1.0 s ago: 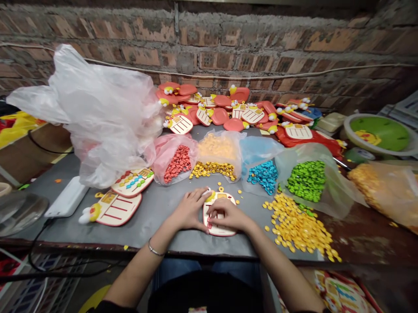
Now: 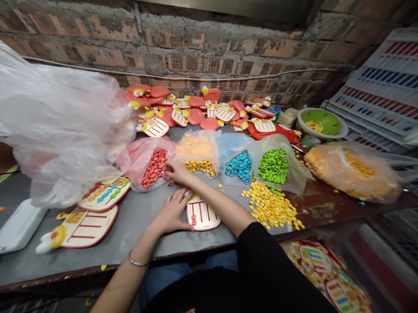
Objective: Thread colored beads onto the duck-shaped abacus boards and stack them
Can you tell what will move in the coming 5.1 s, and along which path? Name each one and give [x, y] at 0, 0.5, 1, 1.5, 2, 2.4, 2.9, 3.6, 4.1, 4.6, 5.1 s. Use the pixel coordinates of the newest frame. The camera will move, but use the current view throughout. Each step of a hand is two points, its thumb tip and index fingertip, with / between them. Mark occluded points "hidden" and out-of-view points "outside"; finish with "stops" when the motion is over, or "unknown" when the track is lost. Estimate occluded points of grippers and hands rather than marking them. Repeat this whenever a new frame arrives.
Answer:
red bead: [167, 172] [217, 184] [210, 190] [208, 200] [197, 202] [192, 213] [195, 212] stops
right hand: [167, 172]/[165, 172] [220, 185]/[216, 184] [211, 192]/[208, 194] [210, 200]/[206, 203] [198, 202]/[197, 198] [193, 210]/[190, 207] unknown

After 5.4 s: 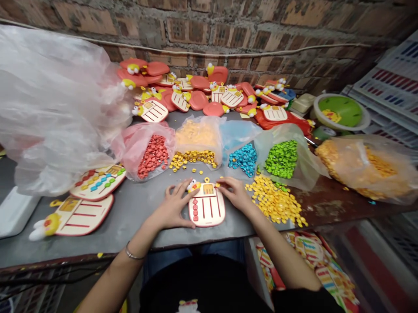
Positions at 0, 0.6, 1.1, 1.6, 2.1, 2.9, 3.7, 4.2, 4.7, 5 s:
yellow bead: [217, 185] [207, 197] [203, 218] stops
right hand: [217, 186]/[214, 184] [209, 198]/[204, 189] [193, 172]/[189, 170] [215, 183]/[212, 182] [216, 188]/[214, 192] [200, 208]/[200, 204] [210, 175]/[206, 175] [215, 189]/[214, 194] [201, 203]/[196, 191] [211, 175]/[208, 173]

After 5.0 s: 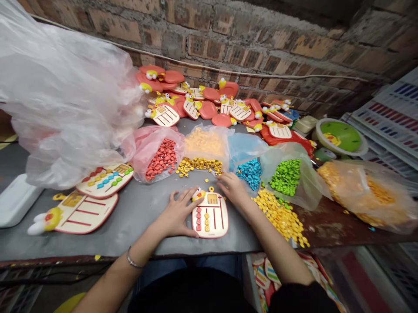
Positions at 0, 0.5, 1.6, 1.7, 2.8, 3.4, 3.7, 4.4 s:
blue bead: hidden hidden hidden hidden [221, 197] [216, 215] [216, 230] [216, 230]
left hand: [197, 238]/[204, 199] [198, 238]/[204, 200] [198, 237]/[204, 200] [198, 237]/[204, 200] [202, 240]/[210, 211] stops
right hand: [217, 184]/[214, 182] [218, 179]/[215, 178] [219, 204]/[217, 207] [215, 207]/[212, 209] [223, 197]/[220, 199] [217, 217]/[216, 220] [241, 184]/[237, 184] [221, 200]/[220, 202]

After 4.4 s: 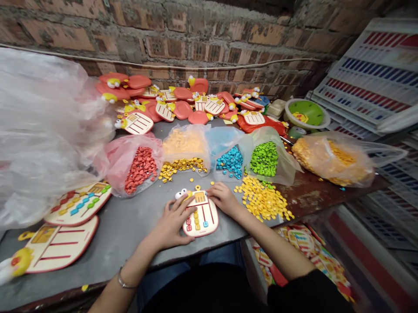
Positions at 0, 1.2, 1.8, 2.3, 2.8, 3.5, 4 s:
right hand: [207, 195]/[206, 198] [215, 207]/[210, 201] [216, 188]/[211, 188] [205, 203]/[200, 205] [221, 176]/[220, 173] [206, 195]/[205, 198] [206, 205]/[204, 208]

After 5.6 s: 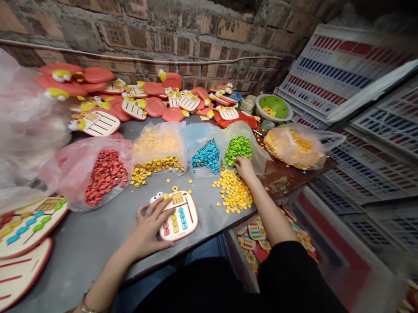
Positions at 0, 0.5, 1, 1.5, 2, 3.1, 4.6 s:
green bead: hidden [223, 174] [184, 196] [191, 205] [194, 220] stops
right hand: [236, 164]/[233, 163] [222, 173]/[224, 174] [182, 196]/[185, 197] [188, 205]/[189, 201] [205, 209]/[204, 209] [188, 194]/[185, 196] [192, 195]/[189, 196]

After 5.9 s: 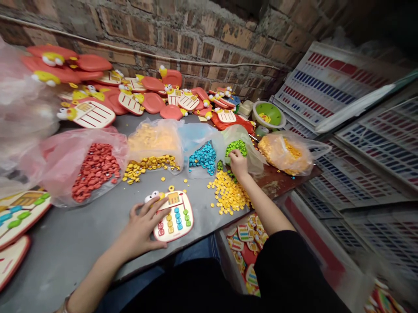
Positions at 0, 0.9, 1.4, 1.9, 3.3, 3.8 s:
plastic bag of green beads: [238, 150] [244, 144] [241, 146] hidden [240, 154] [240, 154]
right hand: [232, 159]/[227, 158] [234, 152]/[232, 149] [221, 150]/[216, 146] unknown

